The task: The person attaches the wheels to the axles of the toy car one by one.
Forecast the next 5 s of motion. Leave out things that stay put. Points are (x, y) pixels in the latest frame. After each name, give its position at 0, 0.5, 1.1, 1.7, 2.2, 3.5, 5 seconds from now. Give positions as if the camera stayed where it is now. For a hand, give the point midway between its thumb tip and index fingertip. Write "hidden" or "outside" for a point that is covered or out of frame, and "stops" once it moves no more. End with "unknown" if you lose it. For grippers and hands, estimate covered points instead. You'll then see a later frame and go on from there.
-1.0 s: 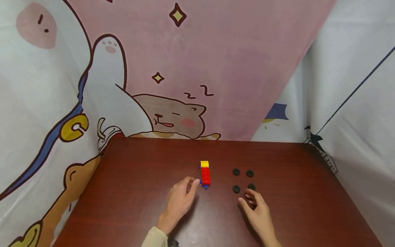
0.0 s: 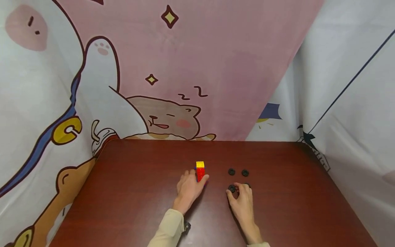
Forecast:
red, yellow and blue toy car: (201, 174) (201, 174) (207, 171) (204, 152) stops
black toy wheel: (232, 189) (230, 189) (224, 184) (213, 156) (211, 157) (208, 159) (207, 160)
left hand: (206, 177) (204, 178) (211, 172) (208, 153) (208, 154) (209, 156) (210, 157)
right hand: (236, 189) (234, 189) (227, 184) (217, 156) (214, 157) (215, 156) (211, 155)

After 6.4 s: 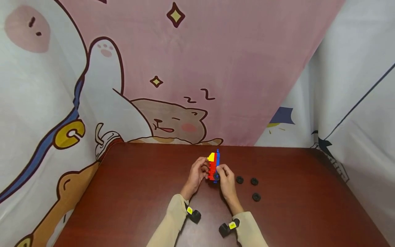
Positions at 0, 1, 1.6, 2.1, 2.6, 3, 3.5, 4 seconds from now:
black toy wheel: (256, 197) (256, 197) (256, 197) (256, 195) (259, 193) (226, 188) (221, 164) (219, 158)
right hand: (221, 169) (229, 176) (270, 199) (260, 195) (261, 193) (231, 187) (224, 164) (223, 157)

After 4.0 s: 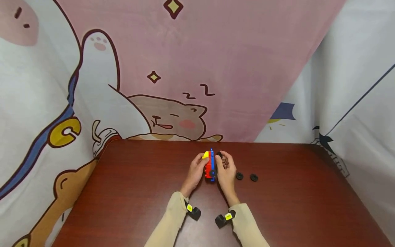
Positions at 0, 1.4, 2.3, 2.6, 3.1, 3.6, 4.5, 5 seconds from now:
red, yellow and blue toy car: (209, 165) (207, 169) (207, 170) (207, 171) (203, 160) (210, 157) (209, 156) (215, 156)
black toy wheel: (213, 174) (208, 178) (209, 179) (209, 180) (208, 169) (219, 163) hidden hidden
black toy wheel: (219, 156) (212, 158) (212, 159) (212, 160) (206, 151) (214, 146) hidden hidden
right hand: (223, 155) (218, 157) (216, 162) (217, 161) (210, 164) (217, 160) (214, 162) (218, 163)

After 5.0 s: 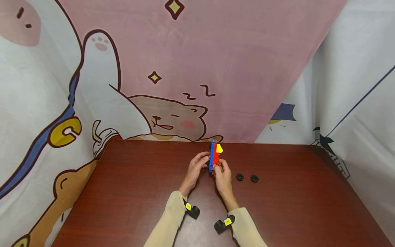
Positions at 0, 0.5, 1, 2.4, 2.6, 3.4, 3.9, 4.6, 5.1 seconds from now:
black toy wheel: (255, 179) (255, 179) hidden (257, 171) (245, 169) (214, 163) (211, 164) stops
right hand: (219, 163) (220, 161) (255, 173) (260, 171) (248, 170) (217, 163) (214, 164) (214, 164) (222, 160)

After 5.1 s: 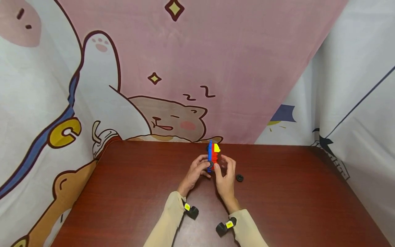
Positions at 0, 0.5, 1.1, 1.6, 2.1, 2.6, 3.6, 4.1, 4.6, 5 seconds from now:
red, yellow and blue toy car: (214, 156) (214, 157) (214, 157) (214, 157) (215, 159) (216, 170) stops
black toy wheel: (208, 150) (208, 149) (207, 150) (208, 150) (209, 151) (213, 159) (208, 160) stops
black toy wheel: (210, 165) (211, 166) (211, 166) (212, 166) (212, 168) (210, 177) stops
black toy wheel: (239, 178) (239, 178) (239, 178) (239, 178) (239, 178) (239, 178) (239, 178) (240, 178) (237, 176) (228, 168)
left hand: (215, 160) (216, 161) (218, 161) (218, 161) (218, 163) (219, 169) (216, 161) stops
right hand: (221, 161) (219, 160) (219, 160) (220, 161) (222, 161) (224, 162) (249, 172) (242, 177) (241, 175) (233, 168)

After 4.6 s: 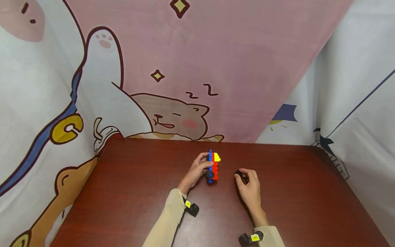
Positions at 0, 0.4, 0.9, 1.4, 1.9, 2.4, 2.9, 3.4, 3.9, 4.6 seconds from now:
red, yellow and blue toy car: (214, 167) (214, 166) (213, 167) (215, 167) (214, 167) (214, 169) (213, 172) (213, 172) (206, 161) (215, 164)
black toy wheel: (208, 158) (208, 158) hidden hidden hidden hidden hidden hidden hidden (220, 157)
black toy wheel: (210, 175) (210, 174) (211, 175) (212, 175) (210, 176) (211, 178) (210, 181) (210, 179) (202, 168) (210, 174)
black toy wheel: (238, 174) (230, 166) (215, 156) (213, 158) (212, 158) (212, 158) (211, 160) (211, 160) (200, 151) hidden
left hand: (217, 159) (216, 158) (217, 158) (215, 155) (215, 155) (216, 157) (218, 159) (217, 159) (207, 151) (213, 157)
right hand: (242, 173) (234, 167) (218, 156) (217, 157) (215, 158) (215, 158) (218, 157) (220, 158) (217, 161) (222, 162)

